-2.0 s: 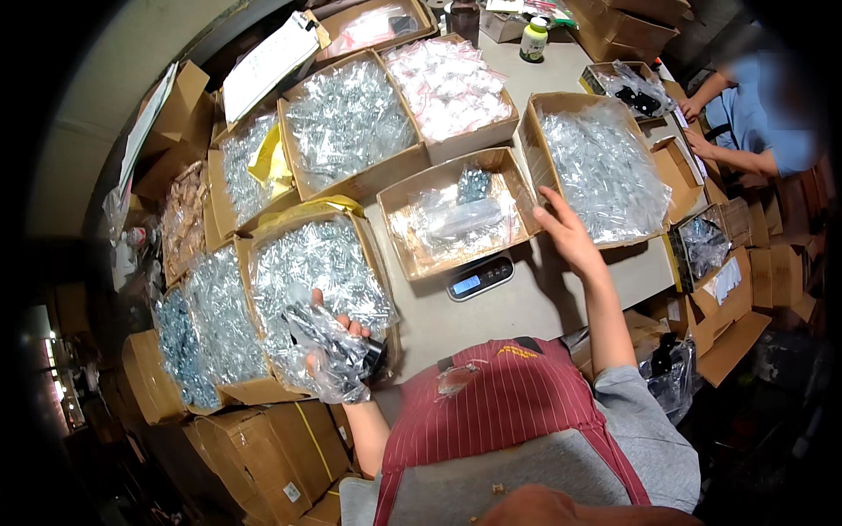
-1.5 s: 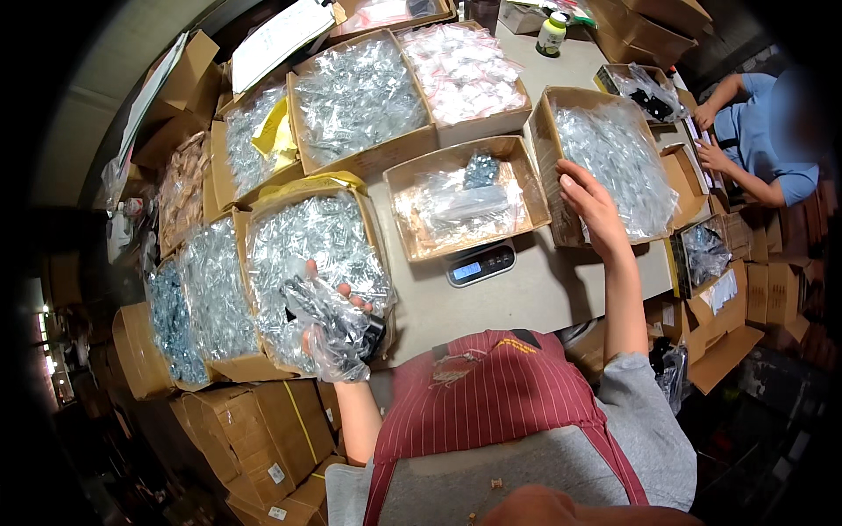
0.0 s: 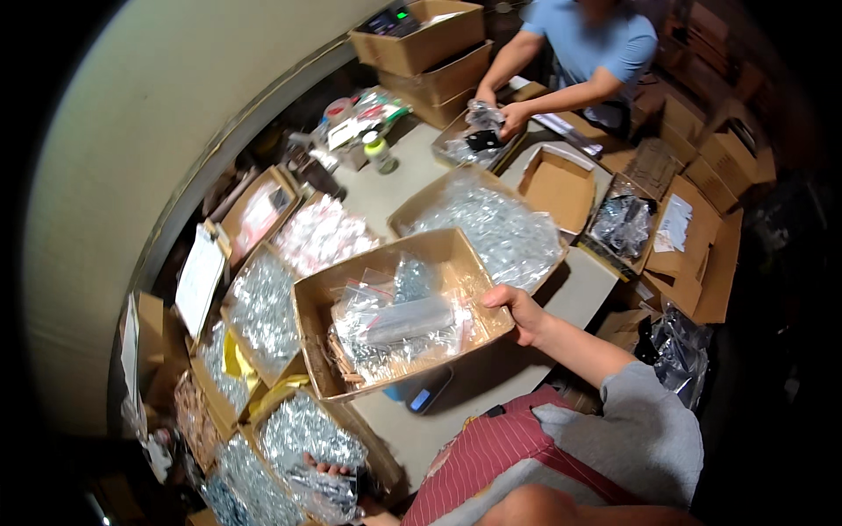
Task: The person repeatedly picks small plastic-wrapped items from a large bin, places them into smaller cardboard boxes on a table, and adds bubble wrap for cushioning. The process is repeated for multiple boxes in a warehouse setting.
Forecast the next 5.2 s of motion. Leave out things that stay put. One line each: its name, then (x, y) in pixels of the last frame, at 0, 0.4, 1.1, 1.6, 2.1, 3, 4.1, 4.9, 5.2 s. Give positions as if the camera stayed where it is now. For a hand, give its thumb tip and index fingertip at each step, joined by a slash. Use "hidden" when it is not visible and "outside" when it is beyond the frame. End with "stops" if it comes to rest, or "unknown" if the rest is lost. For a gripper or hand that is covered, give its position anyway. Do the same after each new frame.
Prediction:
shallow cardboard tray: (401, 313) (574, 183) (622, 143) (624, 137) (631, 132) (703, 241) (382, 351) (392, 356) (392, 356)
bunch of bagged black brackets: (329, 490) (320, 460) (328, 362) (343, 335) (360, 301) (563, 188) hidden hidden hidden
pile of assorted hardware bags: (399, 317) (572, 187) (585, 173) (588, 178) (588, 178) (588, 178) hidden hidden hidden
small bag of copper-colored parts: hidden hidden hidden hidden hidden hidden hidden (208, 415) (217, 379)
left hand: (304, 483)/(298, 451) (291, 443)/(290, 418) (294, 361)/(311, 337) (303, 331)/(320, 315) (320, 291)/(342, 279) (573, 198)/(538, 174) (230, 463)/(231, 453) (199, 407)/(194, 407) (201, 379)/(202, 384)
right hand: (485, 298)/(460, 296) (637, 224)/(625, 196) (629, 181)/(661, 153) (635, 186)/(666, 154) (644, 185)/(677, 155) (720, 288)/(734, 283) (419, 304)/(421, 290) (539, 346)/(535, 345) (540, 354)/(539, 356)

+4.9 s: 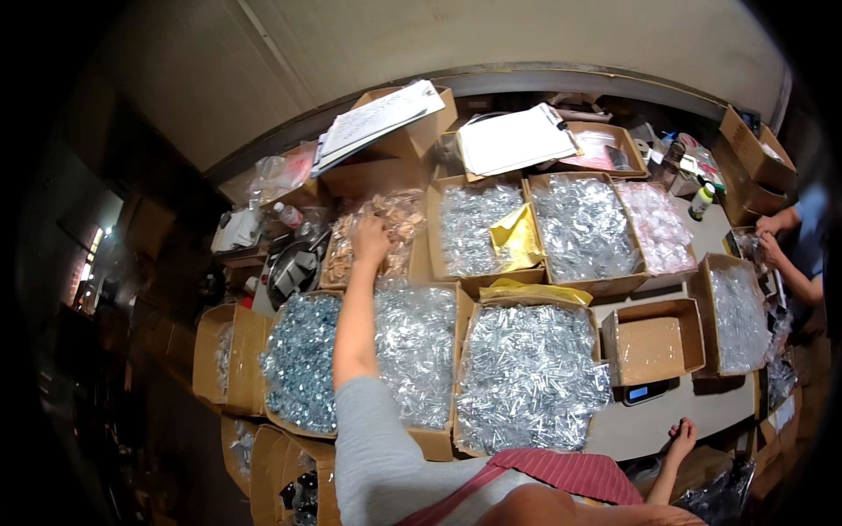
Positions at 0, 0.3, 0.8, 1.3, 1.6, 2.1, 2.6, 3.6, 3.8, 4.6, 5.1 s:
small bag of copper-colored parts: (376, 245) (429, 226) (459, 235) (646, 353) stops
small bag of silver fasteners: hidden hidden (473, 230) (649, 315) (664, 338) (664, 338) (664, 338) (664, 338) (664, 338) (664, 338) hidden
small bag of silver screws: hidden hidden hidden hidden (593, 253) (610, 230) (647, 341) hidden hidden hidden hidden
left hand: (389, 230)/(383, 225) (432, 211)/(426, 216) (471, 210)/(471, 215) (635, 285)/(640, 279) (600, 260)/(608, 251) (602, 214)/(601, 212) (649, 268)/(652, 262) (708, 295)/(707, 290) (710, 273)/(709, 277) (539, 314)/(518, 302) (522, 307)/(528, 304)

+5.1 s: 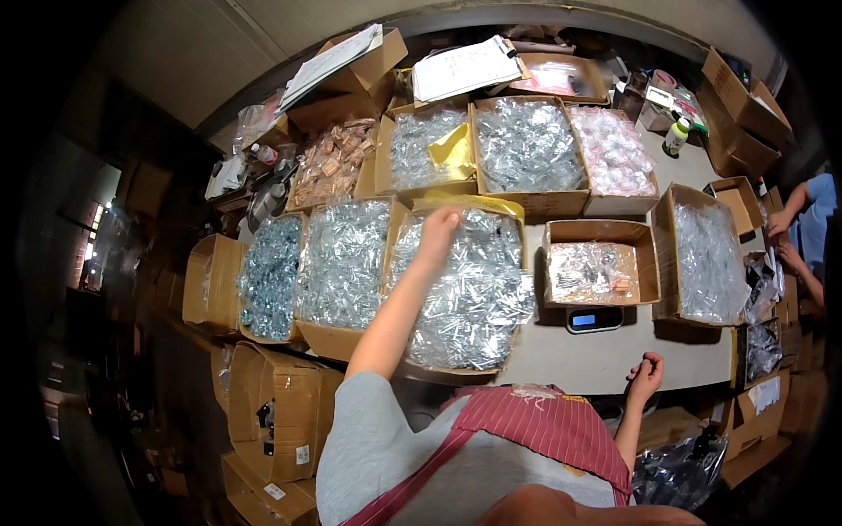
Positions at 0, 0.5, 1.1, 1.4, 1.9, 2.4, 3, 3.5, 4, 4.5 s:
small bag of silver pins: hidden (368, 267) (438, 238) (581, 257) hidden hidden hidden hidden hidden hidden
small bag of bluish metal parts: hidden hidden hidden hidden (276, 278) (258, 298) (293, 307) (287, 327) (420, 328) hidden
small clear bag of metal clips: hidden hidden hidden hidden hidden hidden (223, 283) (217, 293) (431, 293) hidden
left hand: (455, 216)/(463, 215) (379, 265)/(374, 245) (444, 248)/(440, 234) (576, 263)/(581, 247) (284, 282)/(274, 274) (268, 304)/(257, 291) (230, 285)/(231, 282) (211, 294)/(204, 292) (302, 302)/(303, 290) (310, 349)/(310, 338)
right hand: (647, 360)/(647, 356) (647, 363)/(652, 356) (643, 359)/(644, 354) (640, 361)/(640, 356) (648, 330)/(648, 322) (333, 268)/(333, 250) (289, 289)/(285, 298) (274, 311)/(272, 314) (423, 295)/(428, 280) (564, 291)/(559, 274)

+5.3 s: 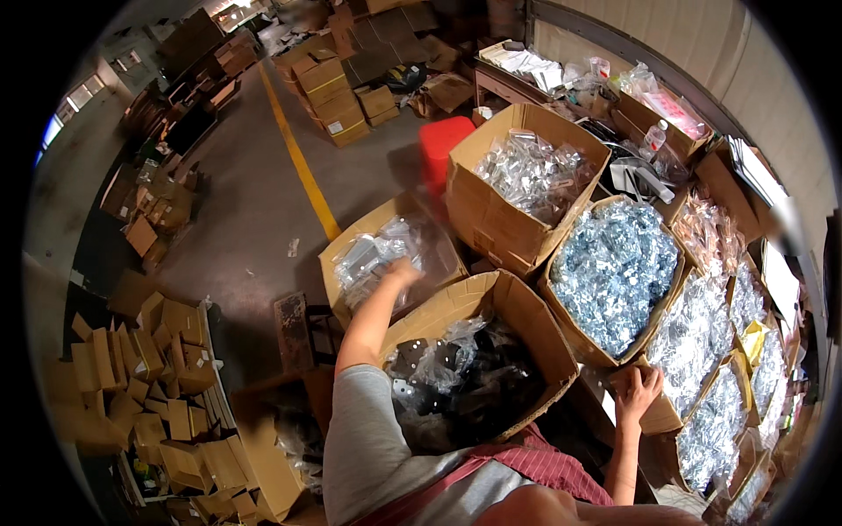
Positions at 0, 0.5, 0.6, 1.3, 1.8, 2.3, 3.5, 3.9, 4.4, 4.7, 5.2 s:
zip bag of gray plates: (393, 260) (400, 265) (409, 260) (502, 330) (544, 363) (657, 443) hidden hidden hidden hidden hidden
bunch of bagged black brackets: hidden hidden hidden hidden hidden hidden (439, 367) (412, 365) (423, 353) (410, 362) (350, 435)
left hand: (416, 273)/(407, 261) (419, 277)/(409, 256) (425, 276)/(414, 259) (474, 335)/(478, 332) (535, 394)/(537, 389) (552, 406)/(559, 402) (393, 416)/(375, 394) (395, 417)/(373, 394) (401, 404)/(367, 383) (428, 379)/(391, 357) (361, 422)/(363, 411)
right hand: (628, 382)/(632, 371) (627, 382)/(634, 368) (627, 382)/(635, 369) (619, 392)/(624, 380) (599, 393)/(617, 374) (661, 430)/(655, 422) (454, 363)/(459, 349) (416, 353)/(427, 340) (439, 339)/(441, 344) (439, 353)/(434, 360) (460, 384)/(455, 369)

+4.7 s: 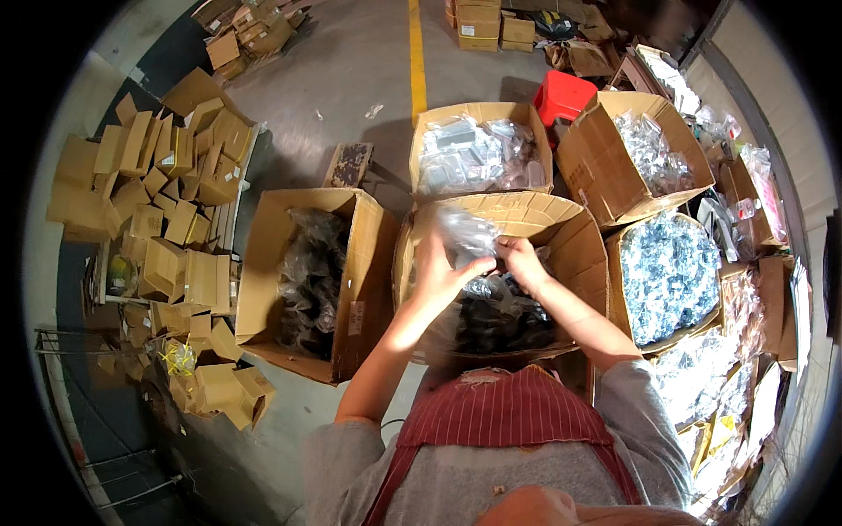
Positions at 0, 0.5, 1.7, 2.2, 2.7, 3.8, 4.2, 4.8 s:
bunch of bagged black brackets: (467, 237) (368, 279) (380, 317) (382, 312) (506, 314) (652, 522) (660, 493) (638, 516)
left hand: (484, 256)/(457, 220) (388, 270)/(394, 262) (383, 312)/(399, 293) (382, 309)/(396, 292) (491, 311)/(524, 300) (667, 521)/(665, 519) (670, 492)/(674, 490) (650, 516)/(656, 509)
right hand: (492, 247)/(483, 251) (483, 293)/(485, 277) (474, 253)/(455, 244) (451, 269)/(444, 258) (569, 366)/(568, 360) outside outside outside

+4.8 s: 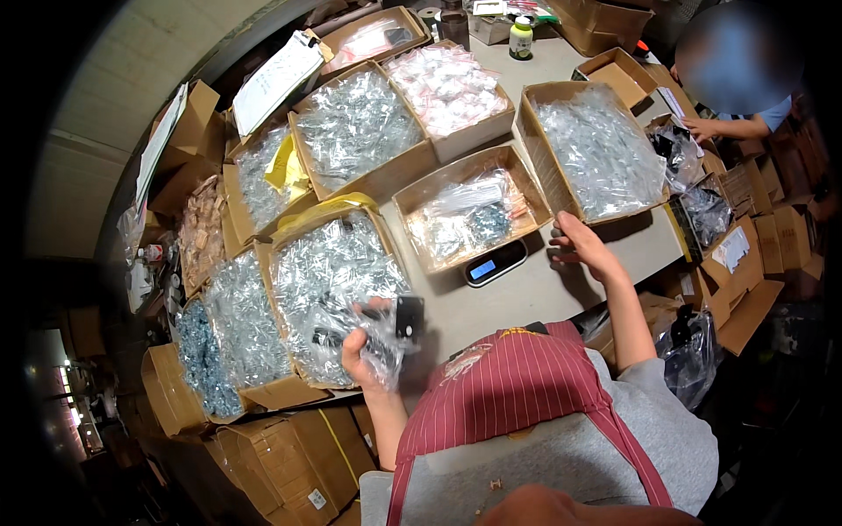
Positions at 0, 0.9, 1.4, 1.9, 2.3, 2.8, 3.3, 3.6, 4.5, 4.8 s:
shallow cardboard tray: (471, 209) (480, 216) (662, 53) (656, 56) (697, 61) (742, 147) (465, 190) (477, 197) (485, 203) (485, 203)
small bag of bluish metal parts: (488, 222) (495, 237) (663, 77) hidden hidden hidden hidden hidden hidden hidden
zip bag of gray plates: (468, 197) (481, 203) (667, 48) (632, 68) (642, 73) hidden hidden hidden hidden hidden
bunch of bagged black brackets: (372, 337) (309, 332) (339, 314) (387, 133) (581, 48) (619, 75) stops
small bag of copper-colored parts: hidden hidden hidden hidden hidden hidden hidden hidden (202, 240) (252, 198)
left hand: (351, 336)/(354, 307) (279, 336)/(287, 305) (293, 299)/(309, 277) (393, 118)/(390, 122) (590, 51)/(582, 45) (585, 70)/(572, 54) (276, 167)/(260, 166) (214, 282)/(210, 276) (196, 230)/(194, 227) (258, 200)/(254, 193)
right hand: (561, 215)/(556, 216) (547, 233)/(532, 228) (700, 97)/(689, 90) (661, 88)/(682, 64) (702, 107)/(733, 100) (767, 213)/(764, 203) (543, 176)/(535, 153) (541, 178)/(534, 183) (567, 283)/(568, 275) (563, 278)/(564, 274)

